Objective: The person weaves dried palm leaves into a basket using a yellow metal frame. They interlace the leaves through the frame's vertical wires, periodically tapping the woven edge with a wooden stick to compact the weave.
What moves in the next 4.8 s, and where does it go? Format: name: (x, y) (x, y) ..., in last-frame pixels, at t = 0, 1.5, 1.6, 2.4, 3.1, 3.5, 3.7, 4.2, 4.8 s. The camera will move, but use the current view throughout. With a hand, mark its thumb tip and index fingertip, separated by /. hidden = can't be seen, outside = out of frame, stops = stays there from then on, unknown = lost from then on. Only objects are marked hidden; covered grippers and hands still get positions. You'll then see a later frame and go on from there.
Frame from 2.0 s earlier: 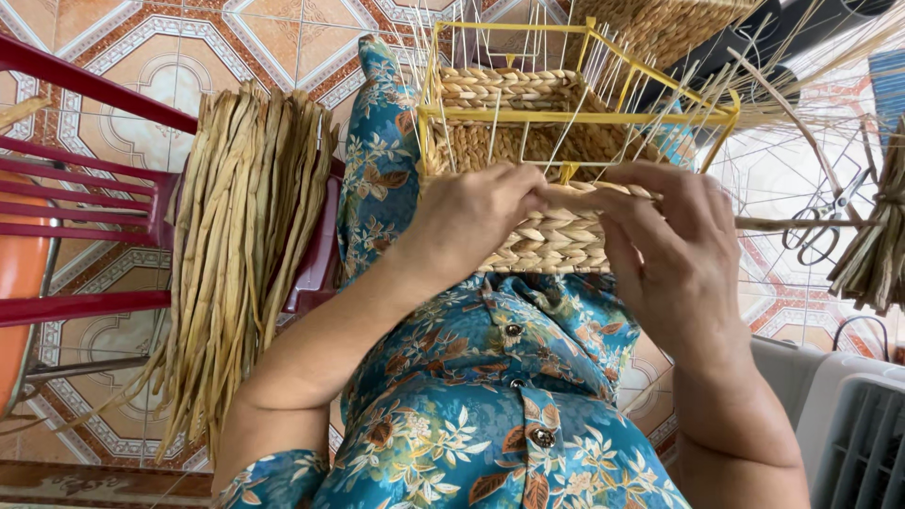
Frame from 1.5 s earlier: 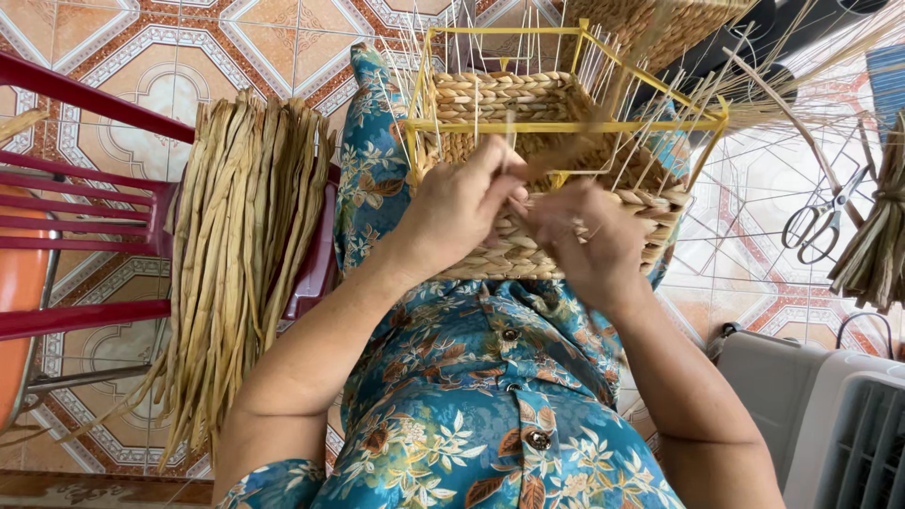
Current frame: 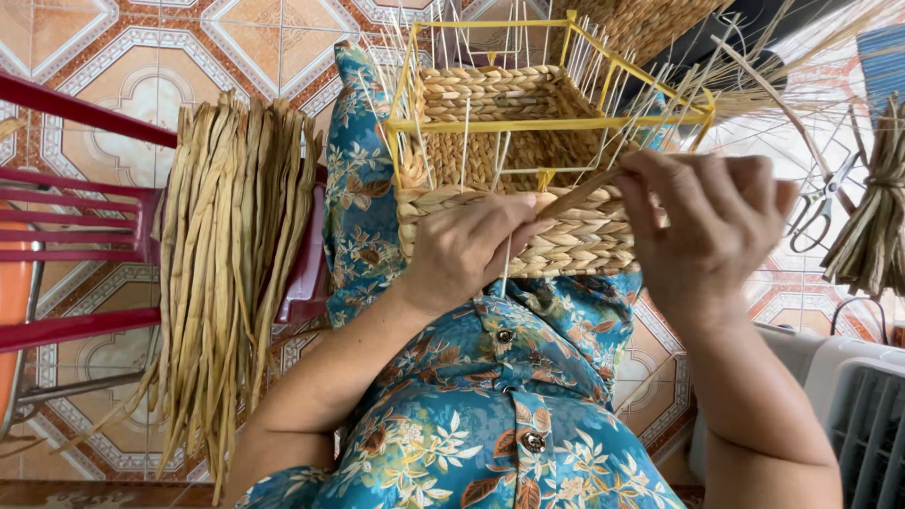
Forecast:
woven basket on yellow metal frame: (530, 156) (540, 143) (539, 144) (541, 145) (539, 148) (551, 144) stops
long dried palm leaf strand: (636, 173) (426, 178) (433, 179) (486, 167) (512, 167) (585, 164) (629, 172) (613, 206) (703, 208)
left hand: (540, 227)/(529, 209) (532, 201)/(536, 162) (531, 198)/(536, 158) (535, 196)/(536, 174) (534, 194)/(529, 180) (529, 186)/(530, 168) (521, 185)/(524, 170) (519, 184)/(525, 174) (517, 183)/(527, 148)
right hand: (616, 173)/(632, 164) (570, 168)/(587, 175) (576, 167)/(595, 176) (596, 177)/(607, 169) (607, 187)/(616, 189) (612, 174)/(615, 173) (670, 182)/(669, 178) (639, 213)/(638, 208) (821, 198)/(796, 211)

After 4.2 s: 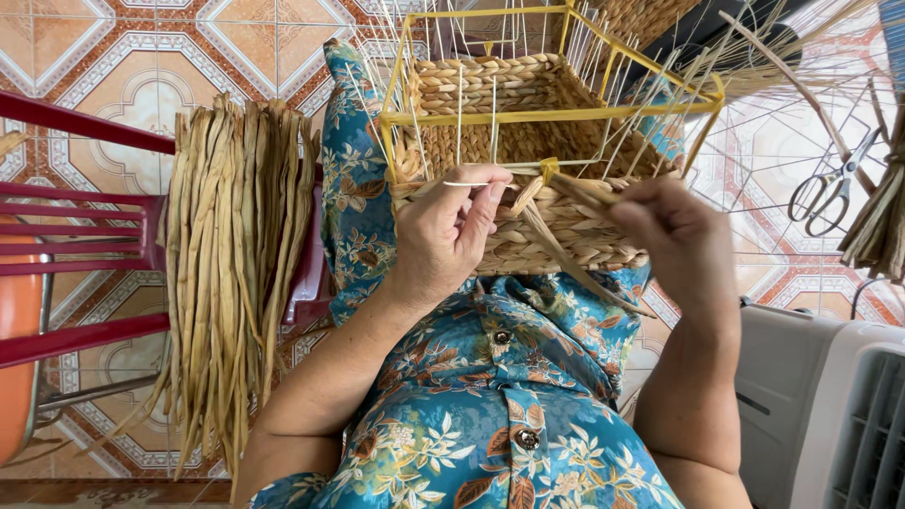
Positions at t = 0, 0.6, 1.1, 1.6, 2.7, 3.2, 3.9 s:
woven basket on yellow metal frame: (534, 144) (533, 146) (521, 147) (507, 147) (511, 146) (511, 142) (507, 151)
long dried palm leaf strand: (601, 201) (698, 196) (706, 182) hidden (601, 264) (583, 262) (688, 198)
short dried palm leaf strand: (573, 266) (573, 266) (573, 266) (629, 192) (654, 167) (652, 178) hidden
left hand: (497, 185)/(502, 175) (496, 184)/(502, 148) (503, 217)/(537, 192) (534, 192)/(539, 179) (554, 171)/(556, 165) (551, 173)/(553, 169) (560, 187)/(564, 175)
right hand: (629, 205)/(628, 201) (821, 179)/(794, 195) (682, 231)/(663, 223) (606, 200)/(597, 174) (611, 200)/(636, 166) (634, 215)/(664, 192) (592, 178)/(600, 163)

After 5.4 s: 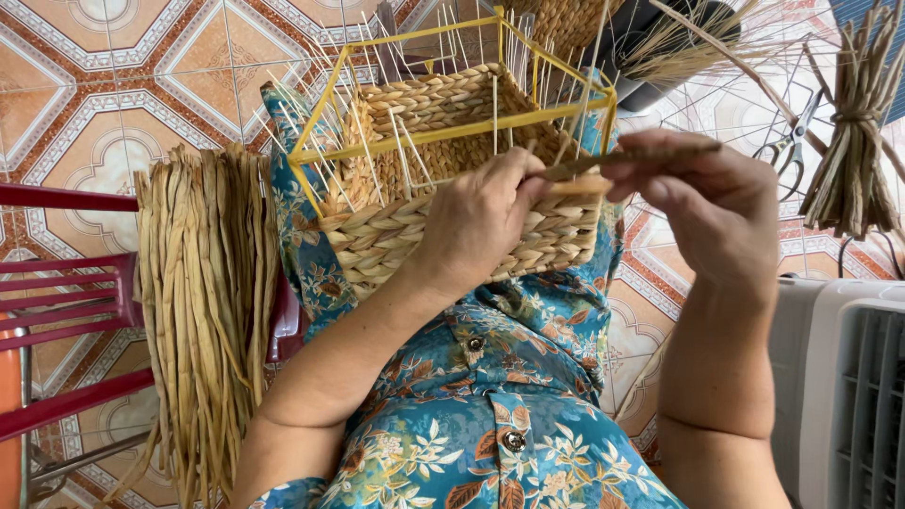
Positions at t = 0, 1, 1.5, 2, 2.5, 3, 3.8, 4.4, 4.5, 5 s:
woven basket on yellow metal frame: (455, 163) (456, 160) (454, 162) (454, 162) (452, 162) (456, 159) (453, 158) (449, 163) (446, 174) (425, 192)
long dried palm leaf strand: (622, 158) (593, 237) (603, 188) (613, 137) (604, 178) (633, 169) (629, 246) (643, 256) stops
short dried palm leaf strand: hidden (576, 182) (593, 197) (613, 214) (601, 222) (595, 205) (629, 141) (605, 167) stops
left hand: (547, 187)/(538, 180) (532, 174)/(538, 163) (571, 199)/(563, 182) (561, 168)/(560, 161) (574, 174)/(580, 173) (559, 200)/(556, 138) (587, 160)/(582, 143) (497, 231)/(502, 214) (469, 253)/(473, 238) (200, 289)/(196, 281)
right hand: (634, 185)/(625, 148) (604, 188)/(626, 174) (622, 215)/(620, 199) (622, 163)/(618, 163) (623, 184)/(626, 172) (644, 233)/(654, 217) (613, 149)/(621, 110) (663, 123)/(660, 109) (631, 116)/(627, 102) (626, 154)/(617, 160)

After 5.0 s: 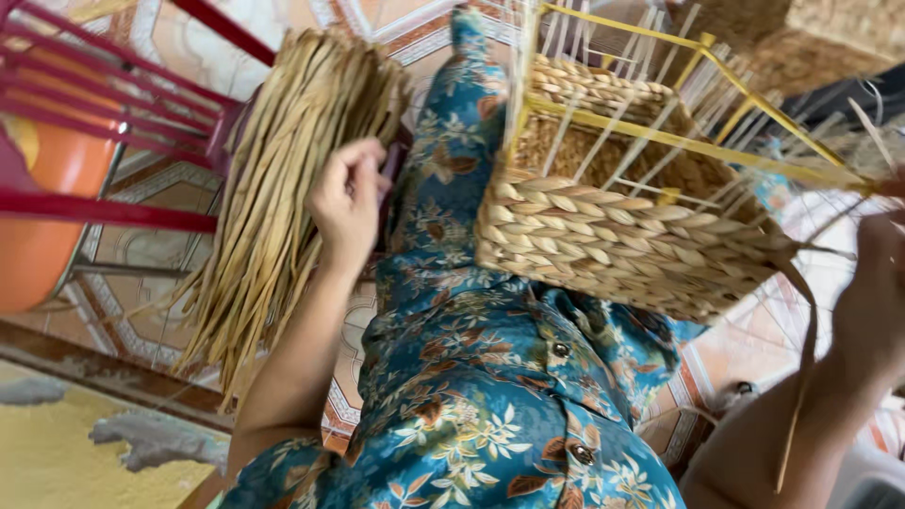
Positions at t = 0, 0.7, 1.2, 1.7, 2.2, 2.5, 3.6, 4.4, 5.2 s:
woven basket on yellow metal frame: (643, 184) (649, 183) (649, 183) (675, 169) (652, 157) (659, 163) (666, 166) (668, 158) (676, 190)
long dried palm leaf strand: (809, 339) (809, 339) (809, 339) (809, 339) (766, 371) (771, 386) (790, 387) outside (651, 107)
long pale dried palm leaf strand: hidden (279, 110) (679, 345) outside outside (888, 275) (873, 275) outside (598, 296)
left hand: (370, 163)/(370, 154) (282, 117)/(282, 113) (604, 334)/(618, 319) (814, 282)/(852, 251) (818, 246)/(778, 247) (827, 243)/(785, 245) (822, 251)/(788, 264) (875, 237)/(820, 241) (534, 103)/(531, 98)
right hand: (857, 249)/(839, 250) (888, 369)/(869, 354) (793, 393)/(778, 346) outside outside (862, 281)/(881, 273) (826, 298)/(837, 289) (838, 281)/(837, 269) (763, 301)/(796, 294)

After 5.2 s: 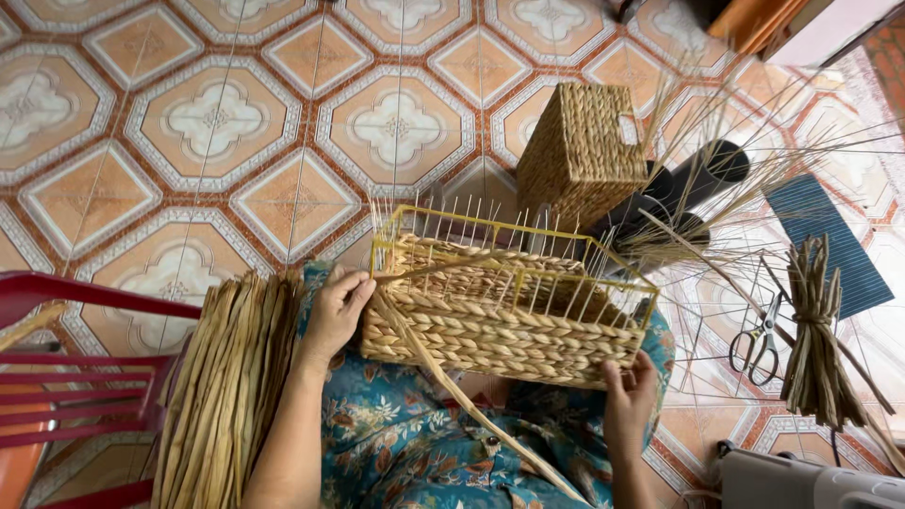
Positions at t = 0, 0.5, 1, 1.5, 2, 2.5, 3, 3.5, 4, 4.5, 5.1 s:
woven basket on yellow metal frame: (506, 304) (486, 297) (477, 303) (484, 300) (474, 302) (456, 309) (456, 309) (456, 309) (456, 309) (456, 309) (484, 300)
long dried palm leaf strand: (445, 264) (418, 274) (406, 284) (395, 294) (375, 311) (369, 306) (369, 306) (369, 306) (369, 306) (369, 306) (404, 296)
long pale dried palm leaf strand: (474, 410) (448, 412) (444, 423) (433, 418) (405, 415) (333, 437) (376, 376) (392, 380) stops
yellowish dried palm leaf strand: hidden hidden hidden hidden hidden hidden hidden (201, 381) (202, 425) (398, 375) (467, 349)
left hand: (373, 283)/(371, 279) (367, 296)/(363, 274) (376, 300)/(376, 294) (392, 290)/(396, 288) (383, 288)/(386, 287) (243, 320)/(245, 313) (202, 355)/(196, 357) (215, 345)/(208, 345) (238, 338)/(240, 337) (396, 394)/(397, 373) (387, 294)/(382, 288)
right hand: (609, 362)/(631, 346) (594, 345)/(620, 326) (404, 304)/(397, 281) (409, 306)/(411, 284) (431, 338)/(424, 311) (424, 400)/(409, 390) (457, 365)/(437, 372) (417, 430)/(401, 429) (394, 378)/(382, 362) (512, 295)/(500, 293) (594, 302)/(591, 287)

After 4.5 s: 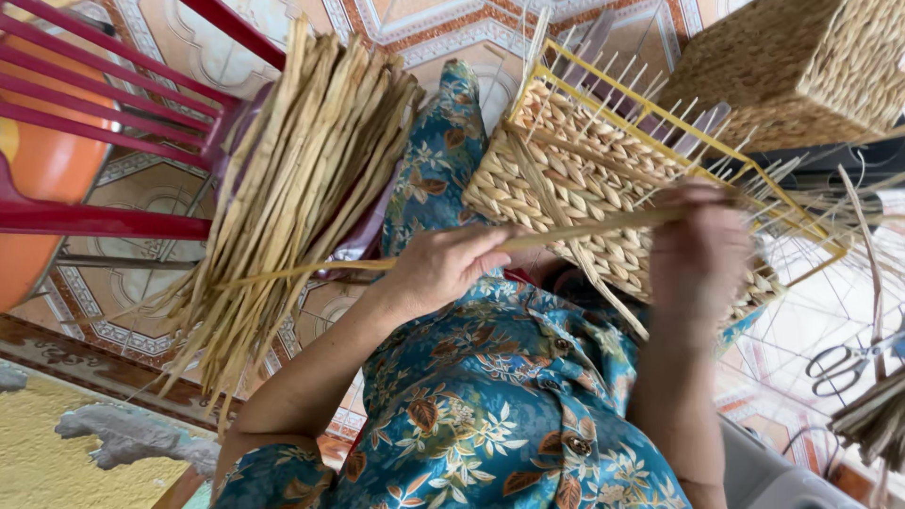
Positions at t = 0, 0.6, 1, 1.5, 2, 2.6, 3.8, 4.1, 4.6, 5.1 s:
woven basket on yellow metal frame: (636, 198) (655, 199) (663, 192) (658, 188) (660, 189) stops
long dried palm leaf strand: (580, 153) (613, 160) hidden hidden hidden hidden hidden hidden hidden hidden
long pale dried palm leaf strand: (587, 269) (587, 269) (587, 269) (577, 229) (571, 232) (705, 259) (750, 248) (765, 256) (783, 259) (774, 261)
yellowish dried palm leaf strand: (516, 242) (620, 251) (701, 258) (670, 228) (657, 236) (681, 255) (577, 263) (576, 252) (684, 272) (719, 177)
left hand: (505, 261)/(512, 238) (531, 138)/(528, 126) (528, 139)/(527, 130) (520, 145)/(519, 134) (526, 144)/(527, 135) (545, 134)/(547, 128) (560, 145)/(561, 151) (552, 121)/(560, 113) (563, 144)/(565, 143) (570, 146)/(564, 134)
right hand: (719, 213)/(706, 205) (809, 265)/(816, 247) (593, 176)/(595, 157) (551, 140)/(558, 130) (539, 136)/(552, 135) (559, 154)/(560, 152) (603, 191)/(625, 172) (603, 198)/(632, 187) (600, 194)/(597, 182) (597, 173)/(606, 145)

